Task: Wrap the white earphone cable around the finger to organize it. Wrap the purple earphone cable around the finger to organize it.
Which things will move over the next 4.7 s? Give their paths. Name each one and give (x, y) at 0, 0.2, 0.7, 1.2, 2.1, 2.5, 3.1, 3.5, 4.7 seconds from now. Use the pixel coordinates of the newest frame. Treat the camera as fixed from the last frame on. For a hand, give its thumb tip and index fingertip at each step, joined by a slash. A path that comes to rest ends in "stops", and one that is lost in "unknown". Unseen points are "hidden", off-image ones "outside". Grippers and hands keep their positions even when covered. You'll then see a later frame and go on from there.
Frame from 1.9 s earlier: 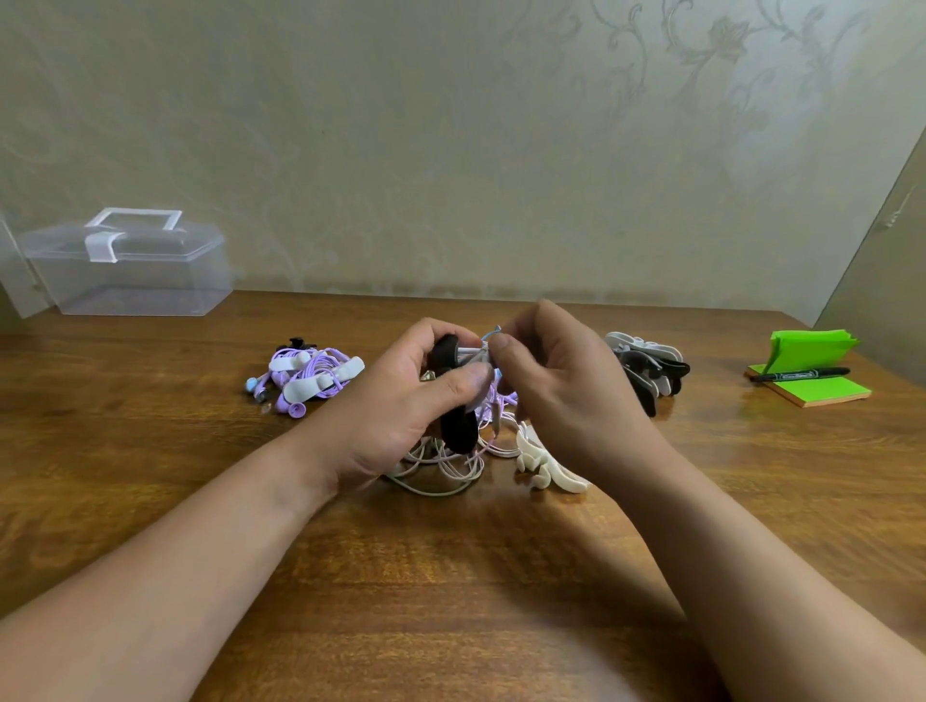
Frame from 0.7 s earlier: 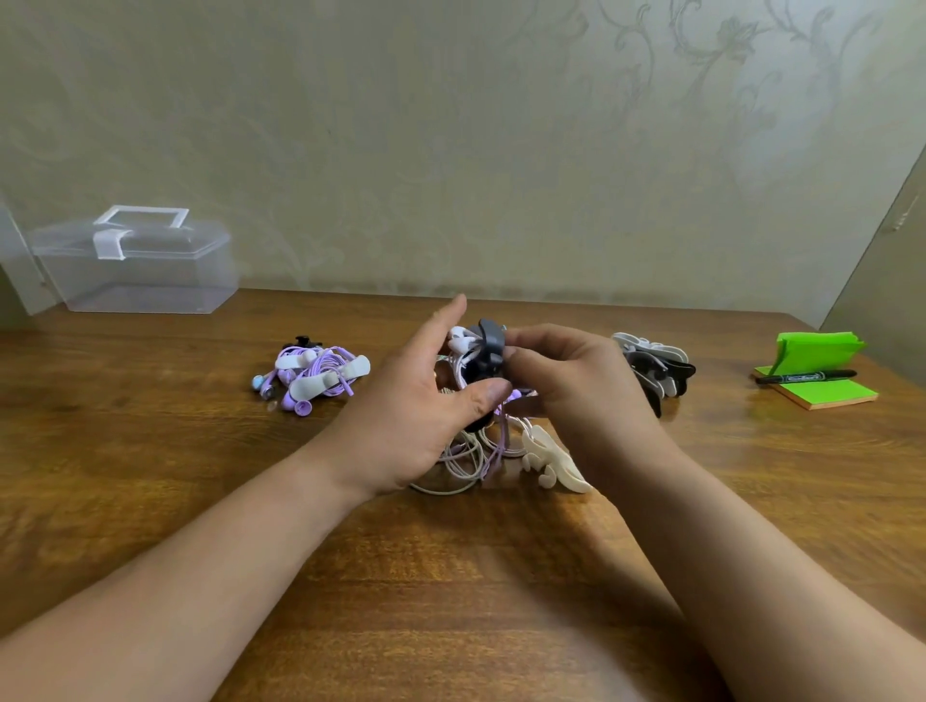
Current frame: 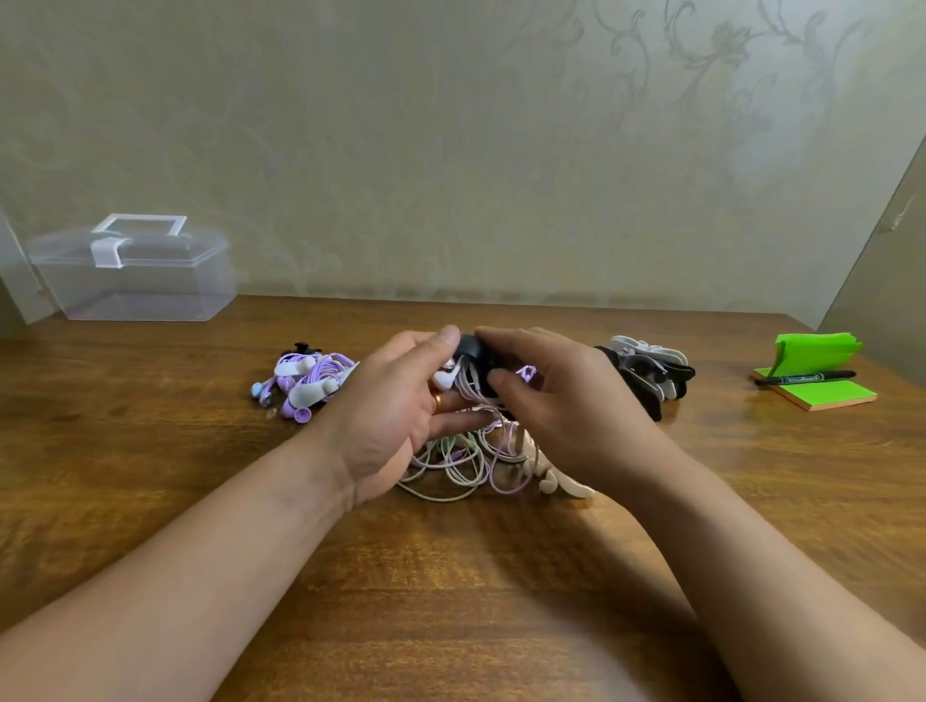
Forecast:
white earphones bundled in a black clip: (469, 368) (466, 377) (464, 364) (447, 354) (481, 381) (477, 383) (474, 385) (467, 381) (340, 368)
left hand: (453, 338)/(469, 349) (453, 343)/(477, 350) (446, 344)/(463, 346) (413, 330)/(441, 336) (478, 373)/(488, 358) (495, 396)/(486, 359) (470, 399)/(477, 363) (467, 367)/(473, 356) (318, 294)/(343, 302)
right hand: (498, 374)/(475, 329) (490, 375)/(480, 344) (467, 370)/(474, 387) (470, 374)/(474, 378) (497, 368)/(496, 366) (488, 374)/(498, 372) (491, 372)/(504, 378) (494, 348)/(498, 349) (409, 296)/(406, 291)

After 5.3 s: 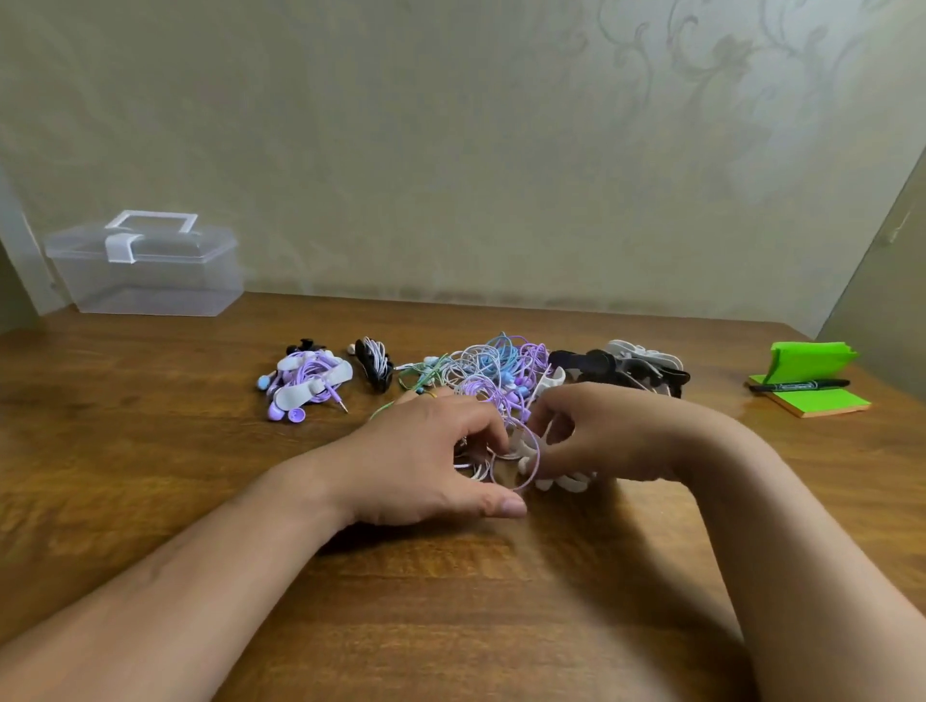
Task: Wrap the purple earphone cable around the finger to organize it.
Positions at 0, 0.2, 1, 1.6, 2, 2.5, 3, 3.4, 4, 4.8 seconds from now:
purple earphones: (506, 411) (506, 411) (503, 404) (535, 348) (622, 292) (596, 291) (570, 306) (527, 323) (465, 355) (420, 347)
white cable clip: (567, 478) (600, 453) (580, 436) stops
left hand: (518, 499)/(503, 456) (510, 477)/(498, 460) (423, 424)/(438, 410) (428, 422)/(449, 416) (435, 421)/(425, 426) (503, 365)/(505, 376) (449, 281)/(465, 290) (466, 441)/(530, 437) (455, 334)/(462, 328) (428, 296)/(424, 314)
right hand: (520, 470)/(532, 444) (561, 432)/(567, 423) (541, 371)/(526, 355) (562, 333)/(537, 326) (630, 309)/(613, 278) (598, 296)/(585, 274) (575, 311)/(553, 296) (530, 311)/(506, 291) (494, 346)/(455, 324) (482, 406)/(469, 452)

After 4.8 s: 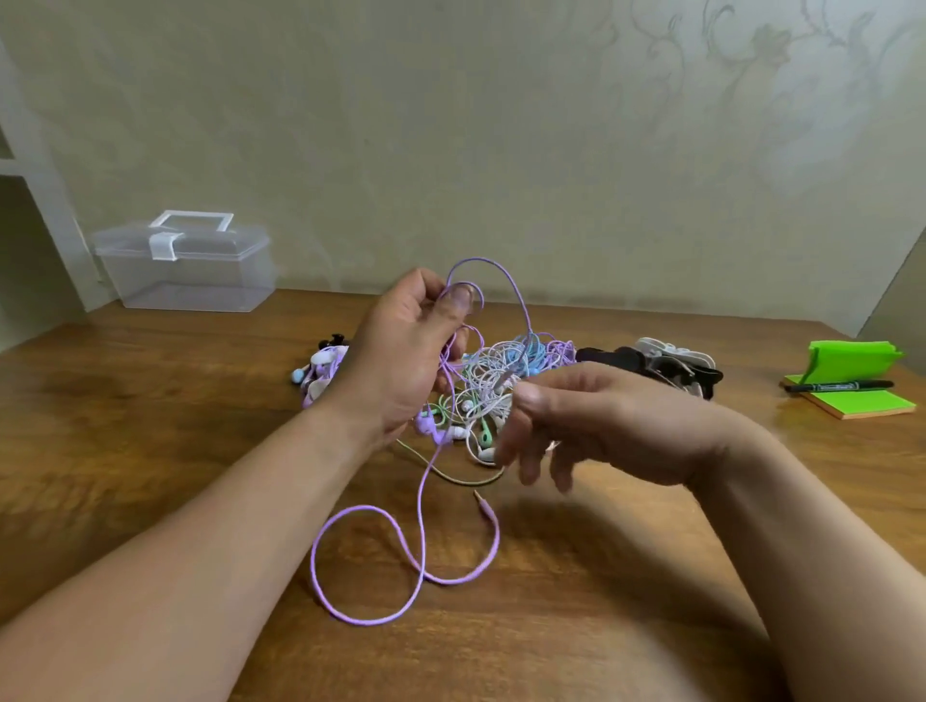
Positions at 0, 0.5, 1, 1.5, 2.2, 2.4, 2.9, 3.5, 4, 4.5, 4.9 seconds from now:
purple earphones: (457, 340) (442, 338) (515, 384) (487, 375) (440, 426) (443, 431) (446, 401) (456, 390) (467, 338) (446, 410) (481, 389)
left hand: (460, 292)/(456, 309) (459, 287)/(441, 325) (529, 353)/(527, 376) (508, 343)/(509, 381) (483, 353)/(493, 384) (490, 376)/(493, 404) (494, 363)/(500, 391) (479, 367)/(490, 385) (451, 322)/(446, 344) (506, 364)/(495, 384) (495, 378)/(505, 410)
right hand: (516, 400)/(501, 445) (532, 318)/(557, 356) (581, 293)/(550, 307) (562, 318)/(566, 256) (536, 320)/(530, 323) (492, 343)/(502, 395) (508, 330)/(516, 374) (505, 349)/(506, 384) (584, 345)/(579, 371) (493, 341)/(484, 371) (553, 314)/(558, 355)

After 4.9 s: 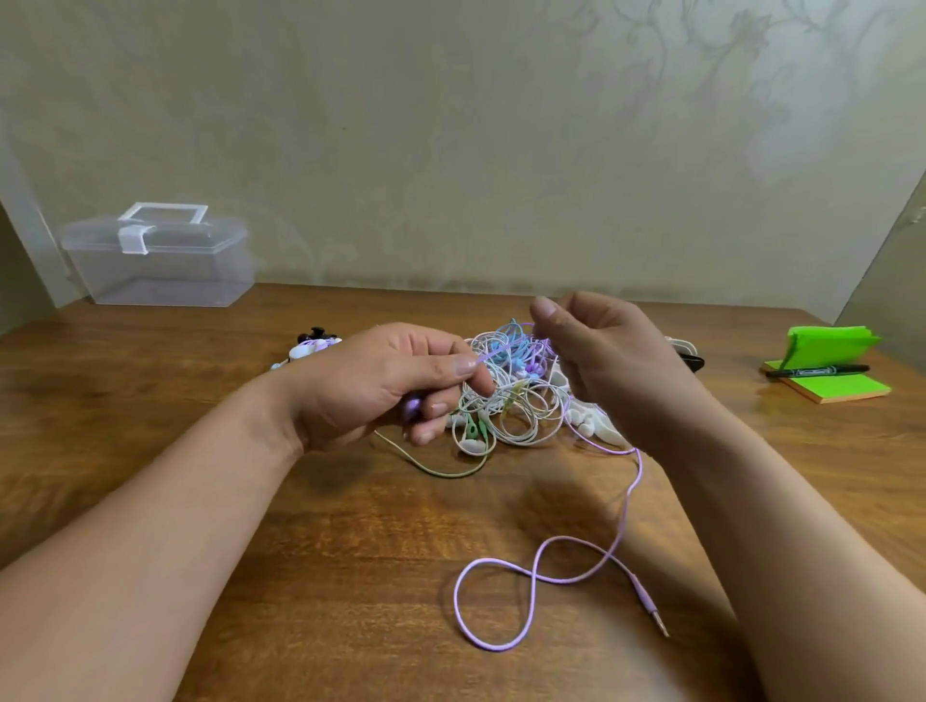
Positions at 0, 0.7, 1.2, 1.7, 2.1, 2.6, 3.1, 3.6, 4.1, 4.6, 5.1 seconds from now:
purple earphones: (460, 379) (493, 407) (502, 414) (504, 405) (466, 326) (474, 329) (456, 327) (492, 397) (481, 325) (477, 335) (492, 324)
left hand: (474, 368)/(485, 400) (488, 418)/(503, 423) (491, 421)/(508, 439) (503, 411)/(516, 426) (470, 334)/(490, 294) (482, 346)/(504, 294) (451, 344)/(461, 279) (483, 415)/(528, 398) (478, 349)/(499, 292) (462, 361)/(498, 309) (490, 359)/(526, 296)
right hand: (533, 302)/(538, 343) (562, 278)/(568, 318) (569, 275)/(571, 312) (564, 304)/(553, 303) (508, 340)/(497, 359) (523, 328)/(512, 343) (486, 350)/(494, 364) (505, 344)/(517, 349) (519, 319)/(503, 351) (490, 356)/(495, 362) (513, 328)/(507, 350)

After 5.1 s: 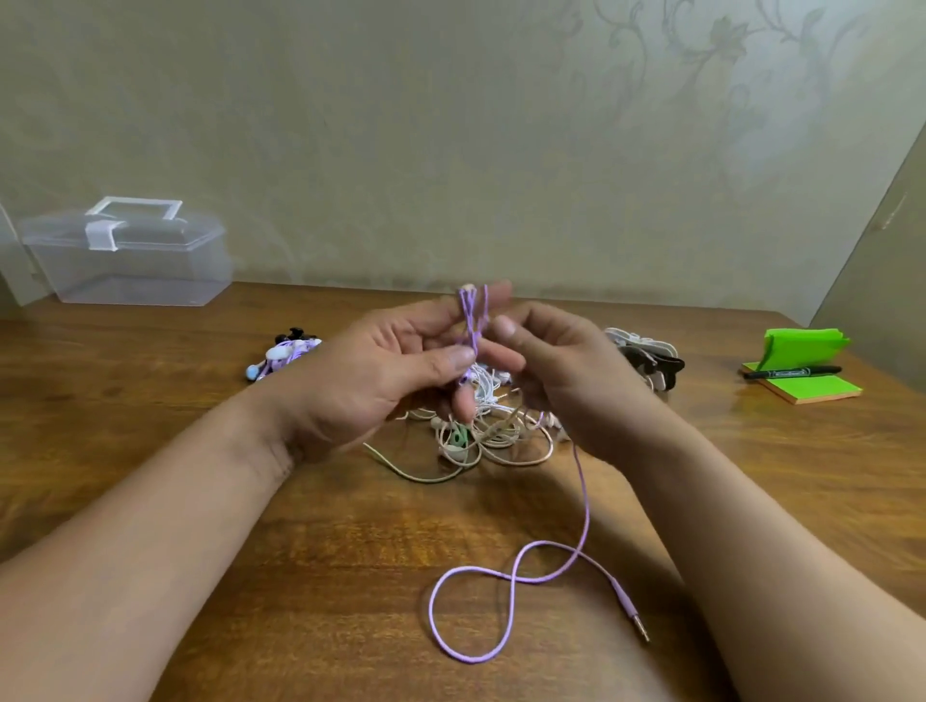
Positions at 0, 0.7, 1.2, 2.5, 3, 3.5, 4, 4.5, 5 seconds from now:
purple earphones: (473, 324) (469, 345) (452, 300) (479, 345) (485, 386) (449, 318) (458, 356) (474, 368) (427, 310)
left hand: (471, 359)/(507, 296) (460, 372)/(489, 378) (454, 331)/(488, 268) (458, 359)/(500, 309) (475, 406)/(513, 374) (446, 330)/(476, 285) (443, 374)/(483, 356) (475, 379)/(511, 377) (427, 334)/(438, 277)
right hand: (495, 328)/(489, 350) (482, 334)/(497, 339) (471, 354)/(454, 365) (502, 326)/(499, 335) (519, 299)/(511, 301) (461, 358)/(442, 368) (467, 369)/(478, 379) (483, 330)/(476, 339) (444, 369)/(449, 399)

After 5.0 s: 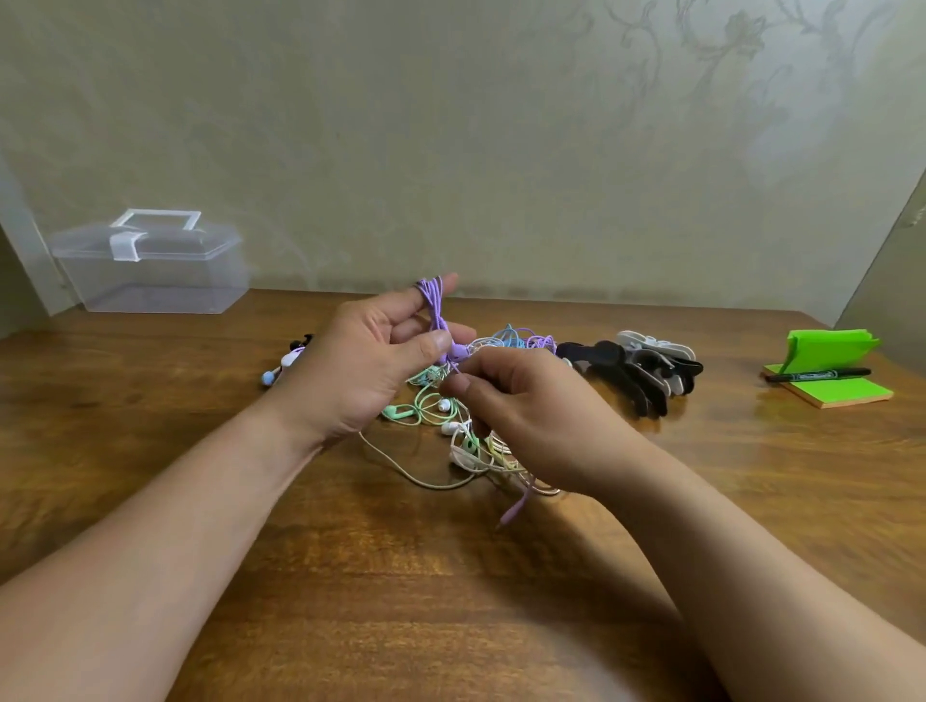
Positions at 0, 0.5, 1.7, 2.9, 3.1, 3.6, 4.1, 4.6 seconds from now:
purple earphones: (438, 318) (490, 394) (458, 357) (477, 347) (472, 344) (453, 332) (463, 338) (439, 326)
black cable clip: (590, 353) (590, 353) (590, 353) (590, 353) (590, 353) (590, 353) (567, 336) (493, 300)
left hand: (439, 342)/(449, 284) (483, 428)/(510, 415) (442, 398)/(491, 358) (469, 377)/(502, 347) (469, 370)/(497, 331) (459, 352)/(465, 299) (469, 354)/(479, 303) (445, 333)/(479, 315)
right hand: (456, 377)/(461, 407) (505, 332)/(516, 344) (474, 383)/(494, 399) (491, 357)/(501, 357) (487, 348)/(495, 342) (596, 357)/(583, 328) (605, 354)/(598, 340) (492, 345)/(509, 324)

